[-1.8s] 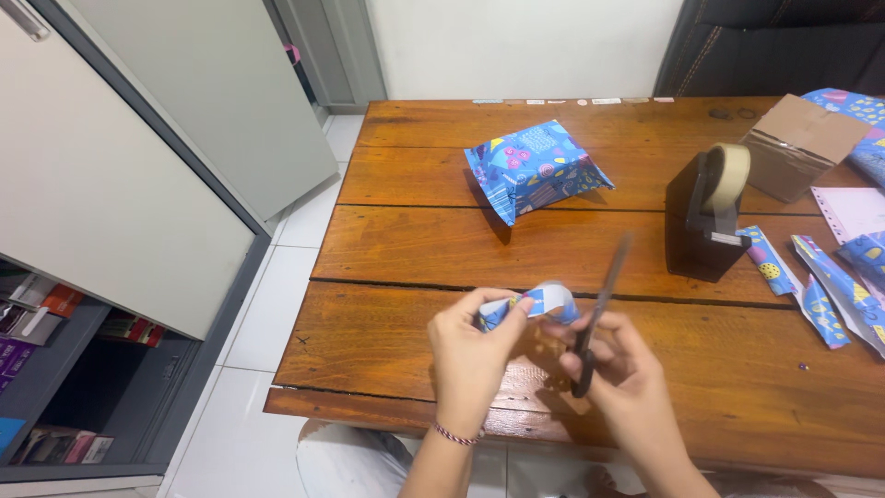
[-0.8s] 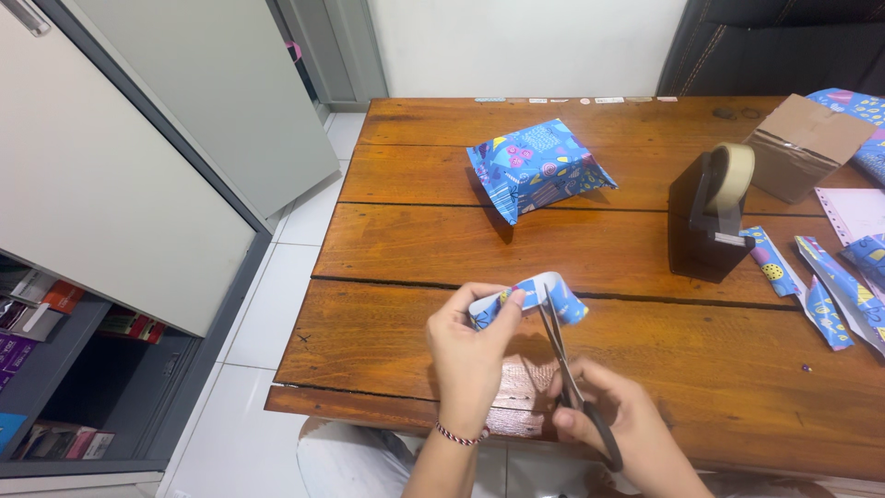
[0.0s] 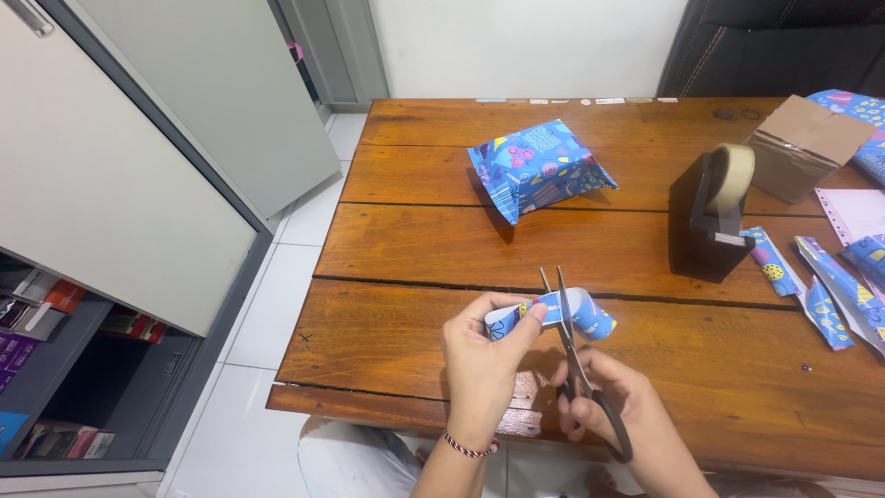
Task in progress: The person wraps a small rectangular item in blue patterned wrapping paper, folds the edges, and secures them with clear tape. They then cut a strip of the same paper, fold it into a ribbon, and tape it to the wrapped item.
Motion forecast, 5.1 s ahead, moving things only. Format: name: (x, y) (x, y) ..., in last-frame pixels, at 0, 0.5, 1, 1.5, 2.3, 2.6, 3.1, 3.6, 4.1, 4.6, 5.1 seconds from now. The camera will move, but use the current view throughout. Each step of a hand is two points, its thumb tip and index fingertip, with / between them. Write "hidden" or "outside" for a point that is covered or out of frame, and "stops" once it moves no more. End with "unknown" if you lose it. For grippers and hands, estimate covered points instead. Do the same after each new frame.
black-handled scissors: (575, 365) (576, 363) (575, 359) (607, 340) (615, 333) stops
blue patterned paper strip loop: (528, 314) (527, 312) (516, 314) (537, 343) (553, 347) (558, 338) (563, 328) (570, 321) (586, 323) (586, 342) (584, 343)
left hand: (539, 309)/(537, 305) (540, 307)/(537, 305) (534, 308)/(531, 308) (555, 341)/(550, 336) (588, 351)/(569, 343) (578, 337)/(578, 336) (571, 329)/(570, 330) (570, 333)/(570, 328) (590, 348)/(574, 339) (576, 345)/(574, 344) (567, 345)/(570, 348)
right hand: (569, 404)/(559, 383) (558, 402)/(559, 387) (553, 387)/(570, 377) (638, 362)/(639, 318) (598, 345)/(599, 338) (604, 352)/(595, 329) (590, 343)/(595, 324) (612, 335)/(604, 329) (608, 346)/(599, 345) (605, 353)/(600, 356) (606, 347)/(599, 353)

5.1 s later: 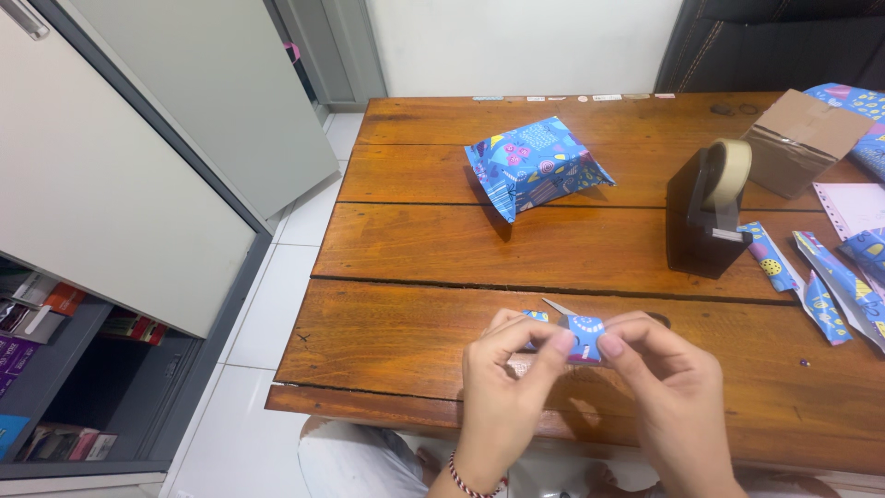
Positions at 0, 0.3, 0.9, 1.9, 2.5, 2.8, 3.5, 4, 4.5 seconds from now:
blue patterned paper strip loop: (584, 339) (583, 339) (587, 330) (717, 274) (732, 274) (729, 277) (713, 277) (704, 280) (704, 277)
piece of clear tape: hidden hidden hidden hidden (720, 221) (724, 240) (704, 255) stops
left hand: (566, 341)/(569, 344) (573, 347)/(569, 343) (578, 341)/(572, 337) (705, 268)/(701, 262) (723, 275)/(715, 271) (721, 277)/(713, 272) (703, 272)/(701, 273) (701, 274)/(699, 274) (696, 274)/(693, 274)
right hand: (605, 343)/(598, 350) (604, 348)/(598, 355) (606, 347)/(605, 349) (724, 221)/(717, 225) (739, 216)/(735, 218) (743, 229)/(782, 208) (733, 244)/(764, 225) (726, 248)/(771, 233) (726, 247)/(761, 238)

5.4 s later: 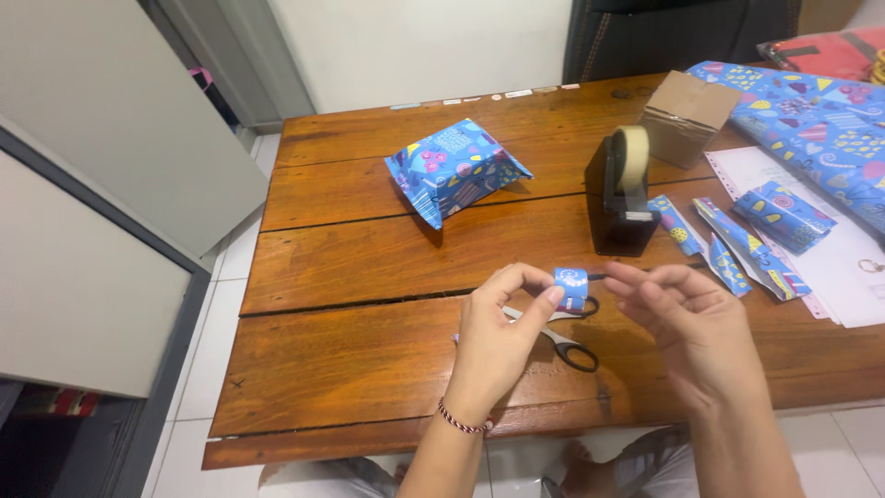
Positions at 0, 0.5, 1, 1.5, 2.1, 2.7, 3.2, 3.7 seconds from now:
blue patterned paper strip loop: (570, 289) (539, 308) (540, 320) (553, 334) (535, 310) (532, 320) (541, 312) (539, 315)
piece of clear tape: (599, 277) (560, 308) (541, 325) (551, 338) hidden hidden hidden hidden
left hand: (557, 294)/(553, 298) (529, 310)/(526, 312) (532, 318)/(532, 321) (543, 334)/(548, 338) (525, 329)/(520, 323) (516, 329)/(511, 325) (514, 311)/(531, 296) (520, 319)/(534, 302)
right hand: (649, 288)/(648, 281) (586, 312)/(581, 303) (557, 327)/(556, 316) (561, 346)/(550, 276) (559, 331)/(556, 318) (550, 331)/(549, 327) (557, 325)/(557, 321) (546, 325)/(552, 321)

